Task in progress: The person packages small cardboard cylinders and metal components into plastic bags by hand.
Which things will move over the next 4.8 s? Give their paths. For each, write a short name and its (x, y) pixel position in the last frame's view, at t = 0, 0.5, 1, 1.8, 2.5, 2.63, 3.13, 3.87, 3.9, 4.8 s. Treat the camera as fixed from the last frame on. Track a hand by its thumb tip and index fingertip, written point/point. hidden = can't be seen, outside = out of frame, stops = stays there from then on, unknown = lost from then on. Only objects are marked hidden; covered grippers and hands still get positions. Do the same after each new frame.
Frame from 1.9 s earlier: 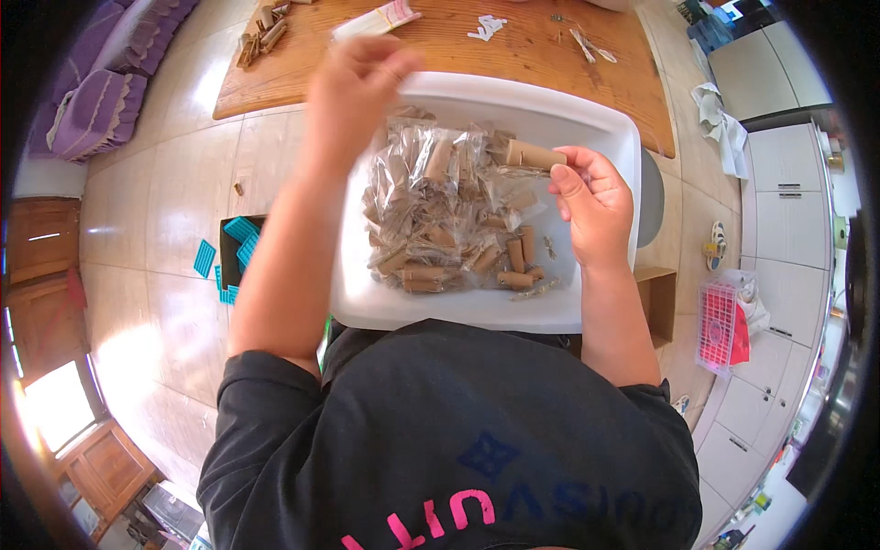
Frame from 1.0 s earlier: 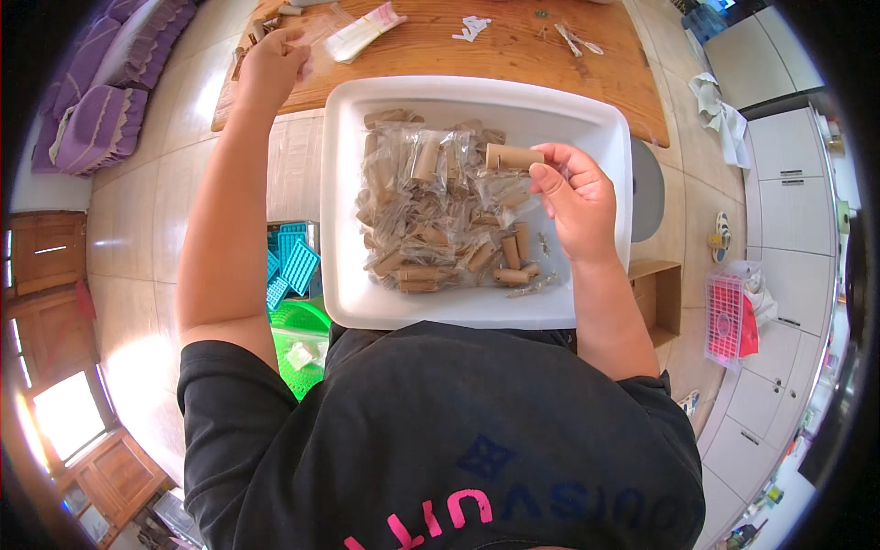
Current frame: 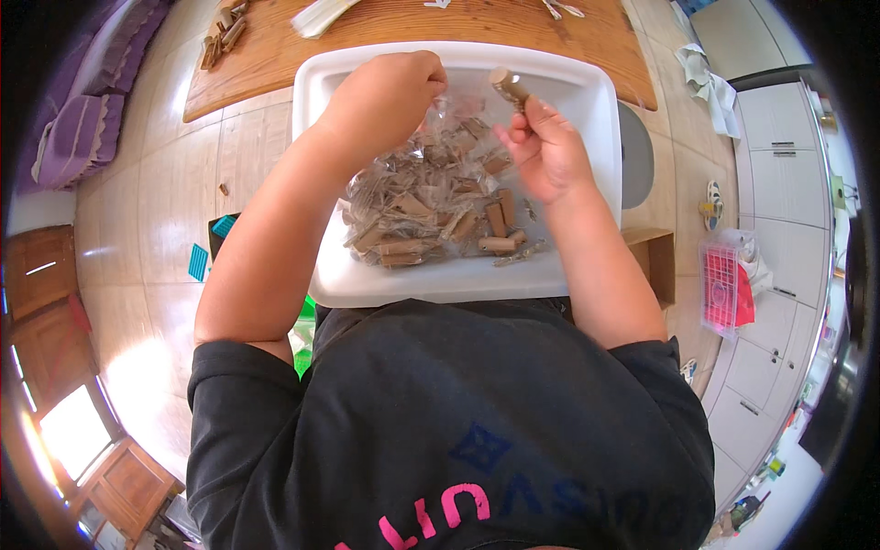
brown cardboard cylinder: (509, 87) (518, 82) (529, 89) (494, 110) (492, 134) (491, 139) (489, 156) (482, 165) (483, 164) (497, 136)
metal hair clip: (512, 94) (517, 90) (525, 96) (488, 125) (492, 148) (493, 154) hidden hidden hidden (491, 150)
small clear plastic bag: (461, 114) (457, 125) (482, 111) (470, 139) (458, 157) (456, 165) (454, 182) (454, 190) (454, 189) (461, 158)
left hand: (436, 92)/(429, 86) (441, 100)/(448, 106) (428, 103)/(427, 109) (447, 131)/(442, 129) (465, 155)/(464, 143) (473, 158)/(466, 154) (481, 146)/(475, 168) (477, 142)/(480, 175) (476, 143)/(480, 174) (465, 141)/(470, 123)
right hand: (531, 100)/(519, 107) (543, 94)/(530, 92) (550, 97)/(546, 96) (516, 120)/(516, 104) (516, 138)/(509, 117) (514, 141)/(507, 120) (507, 157)/(496, 140) (511, 164)/(502, 145) (511, 163)/(502, 142) (521, 144)/(518, 127)

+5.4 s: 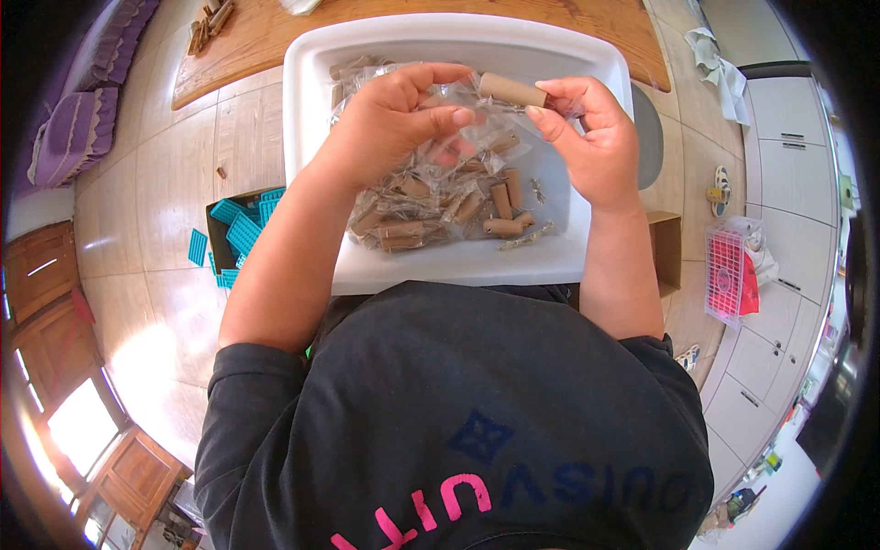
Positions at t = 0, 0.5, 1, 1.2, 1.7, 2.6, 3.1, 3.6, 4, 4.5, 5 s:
brown cardboard cylinder: (513, 91) (536, 77) (515, 73) (551, 70) (540, 75) (480, 111) (481, 115) (479, 112) (474, 104) (476, 118) (481, 132)
metal hair clip: (505, 107) (524, 93) (507, 89) (533, 80) (527, 89) (495, 123) (496, 128) (484, 130) (481, 122) hidden hidden
small clear plastic bag: (465, 122) (482, 115) (487, 118) (463, 87) (463, 86) (479, 128) (473, 133) (471, 135) (470, 119) (477, 119) (481, 131)
left hand: (466, 112)/(469, 80) (460, 102)/(457, 106) (465, 102)/(462, 110) (450, 85)/(444, 100) (447, 87)/(442, 97) (484, 116)/(482, 115) (471, 103)/(485, 114) (469, 100)/(486, 118) (469, 97)/(474, 100) (472, 94)/(480, 97) (466, 89)/(473, 93)
right hand: (532, 114)/(540, 92) (557, 102)/(559, 80) (536, 100)/(546, 76) (560, 98)/(576, 76) (553, 101)/(567, 78) (511, 112)/(509, 103) (533, 99)/(531, 105) (516, 113)/(519, 112) (511, 114)/(507, 106) (505, 116)/(502, 106) (511, 120)/(508, 119)

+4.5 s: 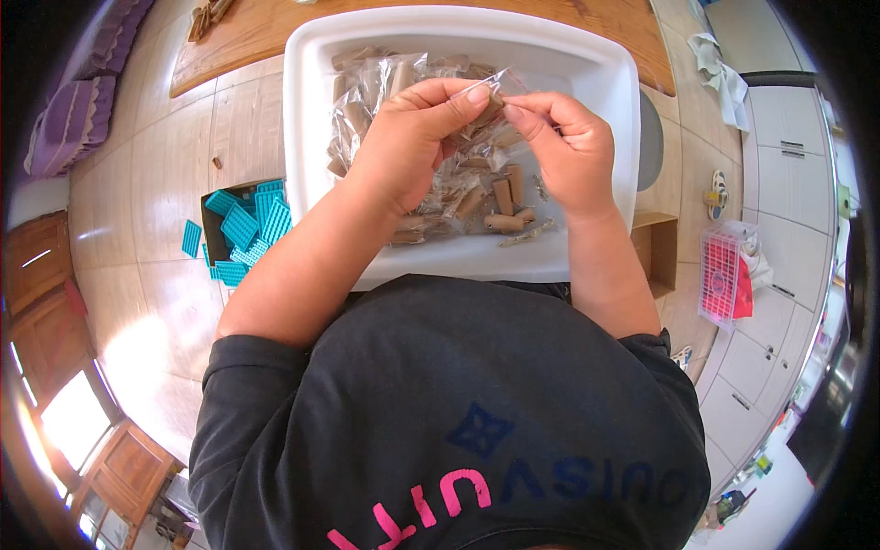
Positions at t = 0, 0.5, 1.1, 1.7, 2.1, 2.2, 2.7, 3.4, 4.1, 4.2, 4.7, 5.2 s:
brown cardboard cylinder: (483, 113) (487, 127) (482, 105) (486, 127) (493, 141) (492, 144) (478, 116) (482, 134) (440, 120) hidden hidden hidden
small clear plastic bag: (484, 114) (487, 126) (495, 102) (492, 124) (493, 140) (493, 143) (484, 113) (485, 131) (447, 118) hidden hidden hidden
brown cardboard cylinder: hidden hidden hidden hidden hidden hidden hidden hidden hidden hidden (543, 138) (476, 111)
metal hair clip: hidden hidden hidden hidden hidden hidden hidden hidden hidden hidden (563, 141) (519, 111)
left hand: (481, 89)/(487, 92) (474, 83)/(480, 88) (462, 87)/(463, 90) (483, 95)/(489, 100) (489, 112)/(495, 106) (492, 116)/(499, 110) (460, 85)/(468, 85) (451, 95)/(465, 93) (423, 116)/(437, 113) (439, 111)/(454, 104) (526, 134)/(517, 131) (502, 125)/(500, 106)
right hand: (512, 113)/(510, 103) (518, 117)/(515, 115) (518, 104)/(521, 97) (522, 101)/(518, 106) (500, 99)/(509, 96) (509, 91)/(520, 95) (557, 81)/(545, 83) (524, 99)/(519, 106) (546, 186)/(566, 183) (544, 203)/(567, 201) (560, 150)/(569, 139) (561, 104)/(545, 107)

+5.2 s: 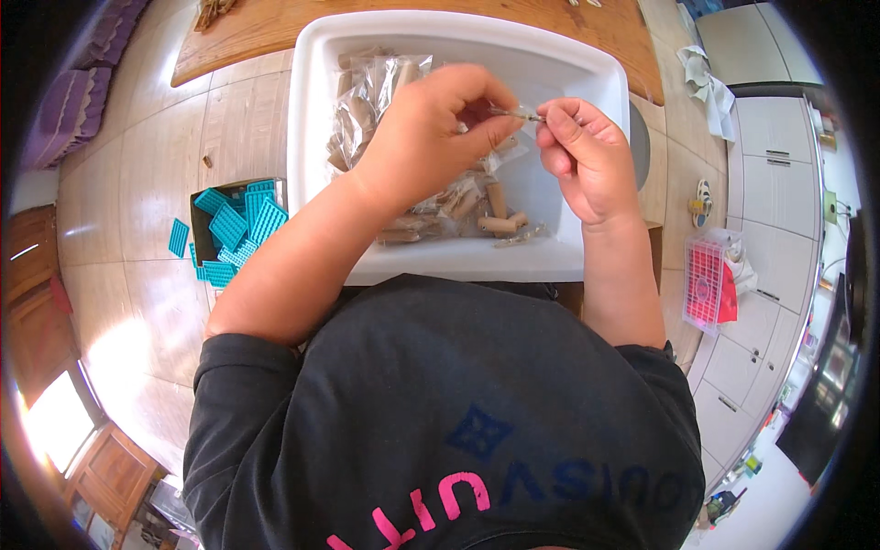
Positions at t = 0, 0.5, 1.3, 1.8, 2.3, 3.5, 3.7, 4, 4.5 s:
brown cardboard cylinder: (477, 113) (513, 106) (502, 128) (505, 118) (499, 125) (542, 98) (531, 117) (517, 129) (505, 126)
metal hair clip: (518, 114) (542, 107) (513, 116) (507, 103) (498, 111) (541, 85) (529, 104) (514, 115) (508, 111)
small clear plastic bag: hidden hidden hidden hidden hidden (486, 105) (494, 116) (494, 131) (499, 129)
left hand: (502, 127)/(500, 109) (513, 127)/(514, 101) (485, 92)/(497, 122) (462, 40)/(441, 47) outside (458, 113)/(451, 112) (464, 122)/(456, 114) (494, 153)/(486, 141) (500, 139)/(498, 142)
right hand: (559, 108)/(542, 111) (580, 109)/(565, 103) (531, 121)/(530, 111) (534, 113)/(523, 109) (528, 119)/(516, 114) (571, 101)/(566, 91) (557, 111)/(553, 103) (545, 121)/(536, 113) (536, 114)/(539, 91)

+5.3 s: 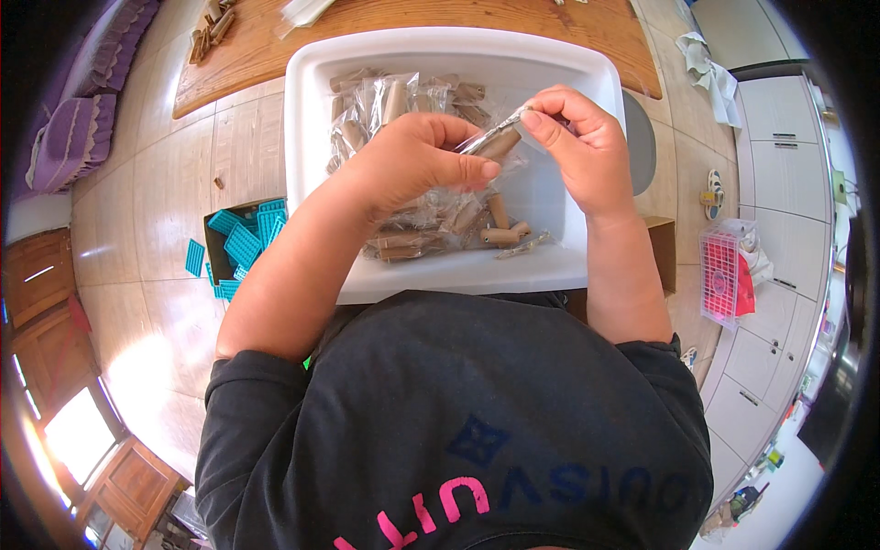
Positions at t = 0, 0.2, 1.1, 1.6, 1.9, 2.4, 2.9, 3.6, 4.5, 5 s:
brown cardboard cylinder: (498, 147) (496, 150) (487, 148) (482, 152) (481, 130) (488, 152) (483, 160) (476, 147) (495, 156) (484, 135)
small clear plastic bag: (494, 146) (495, 152) (490, 140) (483, 144) (482, 122) (487, 138) (481, 137) (479, 137) (487, 151) (485, 130)
left hand: (493, 172)/(490, 156) (494, 172)/(494, 156) (471, 112)/(483, 112) (480, 121)/(483, 110) (470, 124)/(464, 100) (475, 115)/(478, 106) (459, 95)/(465, 97) (466, 114)/(473, 114) (480, 130)/(484, 123) (463, 109)/(470, 101)
right hand: (525, 119)/(524, 118) (512, 132)/(513, 131) (513, 115)/(514, 112) (495, 130)/(502, 106) (477, 149)/(493, 130) (489, 131)/(501, 127) (487, 138)/(502, 140) (487, 142)/(487, 124) (486, 117)/(490, 110) (576, 80)/(567, 79)

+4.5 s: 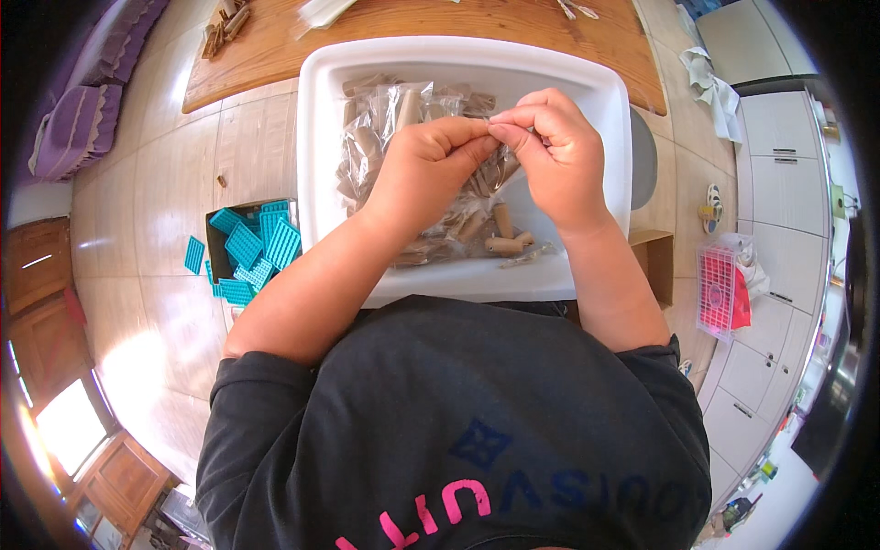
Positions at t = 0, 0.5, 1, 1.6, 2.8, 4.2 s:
brown cardboard cylinder: (505, 168) (494, 147) (496, 147) (488, 157) hidden hidden
small clear plastic bag: (498, 162) (496, 141) (497, 146) (494, 150) (446, 112) hidden
left hand: (491, 142)/(495, 135) (476, 120)/(482, 112) (475, 122)/(483, 112) (447, 131)/(471, 130) (452, 104)/(461, 85) (467, 105)/(468, 100)
right hand: (499, 129)/(503, 122) (585, 96)/(577, 94) (519, 127)/(511, 123) (538, 109)/(518, 123) (665, 146)/(675, 141) (563, 145)/(543, 134)

